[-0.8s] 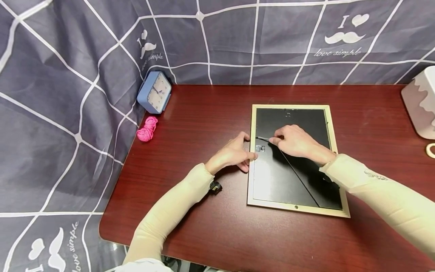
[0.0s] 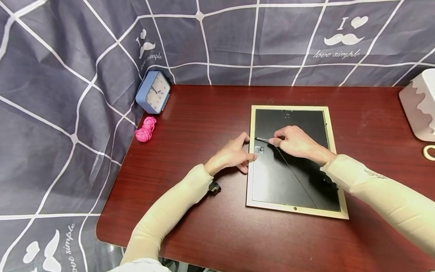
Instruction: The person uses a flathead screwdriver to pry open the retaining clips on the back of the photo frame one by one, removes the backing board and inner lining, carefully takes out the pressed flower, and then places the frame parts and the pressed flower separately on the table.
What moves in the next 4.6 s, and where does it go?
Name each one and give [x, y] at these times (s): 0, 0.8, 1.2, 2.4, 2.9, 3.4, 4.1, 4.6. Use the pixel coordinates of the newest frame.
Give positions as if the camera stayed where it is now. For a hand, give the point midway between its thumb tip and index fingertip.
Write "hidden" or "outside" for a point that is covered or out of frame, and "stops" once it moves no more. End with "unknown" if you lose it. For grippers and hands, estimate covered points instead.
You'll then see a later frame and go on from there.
light wooden photo frame: [295, 158] [295, 158] [295, 158] [295, 158] [295, 158] [297, 158] [291, 167] [302, 173]
black backing board with stand: [295, 158] [295, 158] [295, 158] [295, 158] [295, 158] [297, 158] [291, 167] [302, 173]
yellow-handled flathead screwdriver: [274, 143] [273, 142] [273, 142] [273, 143] [281, 140] [294, 149] [299, 154] [285, 158]
left hand: [256, 151] [257, 151] [257, 151] [256, 151] [250, 129] [267, 111] [246, 128] [243, 152]
right hand: [278, 143] [276, 144] [276, 144] [274, 144] [281, 144] [291, 154] [296, 157] [283, 162]

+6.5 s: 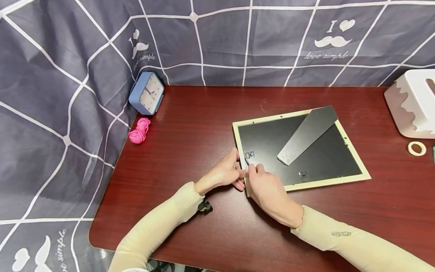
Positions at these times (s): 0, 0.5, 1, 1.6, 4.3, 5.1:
light wooden photo frame: [298, 151] [298, 150] [298, 150] [298, 150] [283, 168] [270, 171]
black backing board with stand: [298, 151] [298, 150] [298, 150] [298, 150] [283, 168] [270, 171]
yellow-handled flathead screwdriver: [254, 173] [258, 171] [259, 169] [258, 170] outside outside
left hand: [248, 168] [249, 168] [249, 167] [249, 166] [232, 155] [221, 178]
right hand: [257, 179] [261, 174] [260, 172] [260, 173] [384, 191] [307, 195]

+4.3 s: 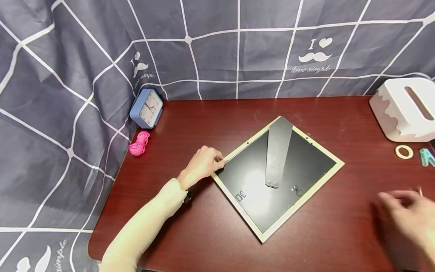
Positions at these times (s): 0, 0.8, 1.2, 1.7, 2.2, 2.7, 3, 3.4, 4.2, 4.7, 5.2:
light wooden photo frame: [275, 174] [263, 177] [258, 173] [253, 169] [252, 165] stops
black backing board with stand: [275, 174] [263, 177] [258, 173] [253, 167] [252, 164] [252, 163] [252, 163] [252, 163] [259, 165] stops
left hand: [227, 163] [216, 186] [215, 191] stops
right hand: [372, 193] [298, 199] [294, 191] [291, 181] [290, 175] [277, 176] [266, 177] [266, 174] [284, 179] [297, 205] [298, 204]

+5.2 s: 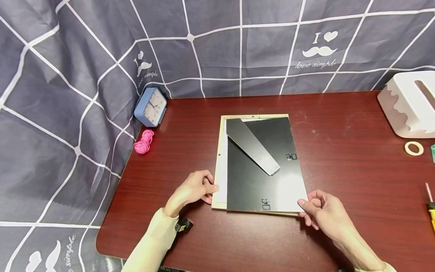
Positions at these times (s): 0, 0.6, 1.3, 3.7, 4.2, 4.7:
black backing board with stand: [264, 162] [268, 161] [308, 148] hidden [350, 131] [350, 131]
right hand: [302, 202] [314, 199] [360, 188] unknown

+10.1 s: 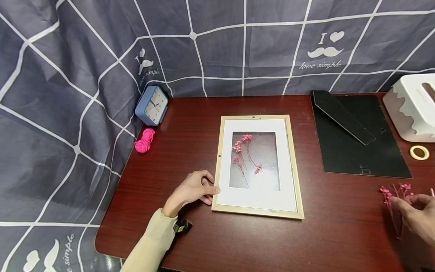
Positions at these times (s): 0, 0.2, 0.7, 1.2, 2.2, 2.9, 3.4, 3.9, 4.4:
single-stem pink pressed flower: [247, 146] [247, 146] [247, 146] [247, 146] [247, 146] [245, 146] [248, 140] [262, 139] [282, 147]
right hand: [399, 200] [387, 188] [313, 161] [265, 159] [256, 159] [256, 158] [257, 153] [272, 153] [290, 162]

